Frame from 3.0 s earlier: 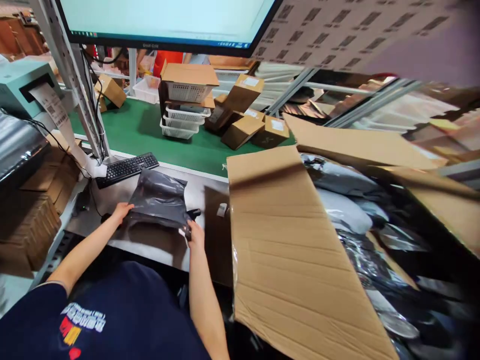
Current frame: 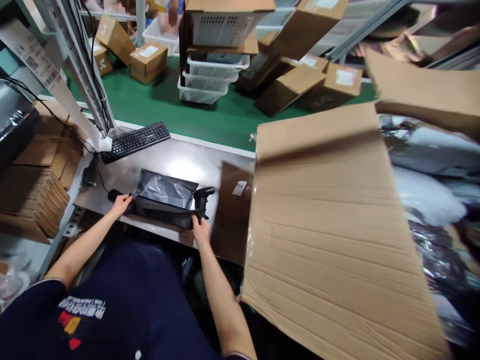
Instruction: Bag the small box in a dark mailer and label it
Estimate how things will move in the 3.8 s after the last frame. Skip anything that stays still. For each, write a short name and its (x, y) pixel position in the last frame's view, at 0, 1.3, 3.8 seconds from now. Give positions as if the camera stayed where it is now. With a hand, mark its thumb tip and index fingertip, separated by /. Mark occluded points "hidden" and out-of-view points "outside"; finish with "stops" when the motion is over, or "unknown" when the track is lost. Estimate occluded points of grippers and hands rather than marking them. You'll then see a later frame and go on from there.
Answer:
dark plastic mailer bag: (165, 198) (168, 196) (171, 187)
white shipping label: (35, 58) (35, 58) (174, 197)
left hand: (134, 196)/(131, 204) (152, 187)/(153, 177) (165, 192)/(159, 196)
right hand: (192, 214)/(188, 218) (182, 198)/(186, 193) (184, 202)/(182, 203)

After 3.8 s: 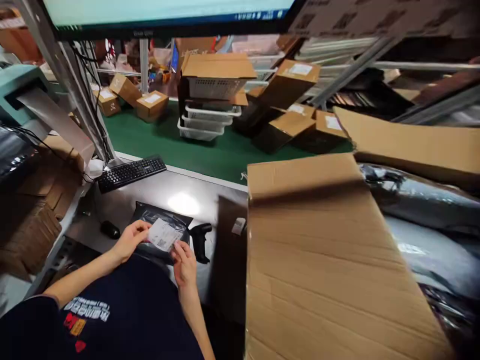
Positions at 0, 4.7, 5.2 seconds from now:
white plastic-wrapped parcel: (433, 256) (372, 237) hidden
left hand: (152, 232)/(147, 234) (222, 257)/(215, 248) (199, 223)/(204, 211)
right hand: (174, 242)/(173, 242) outside unknown

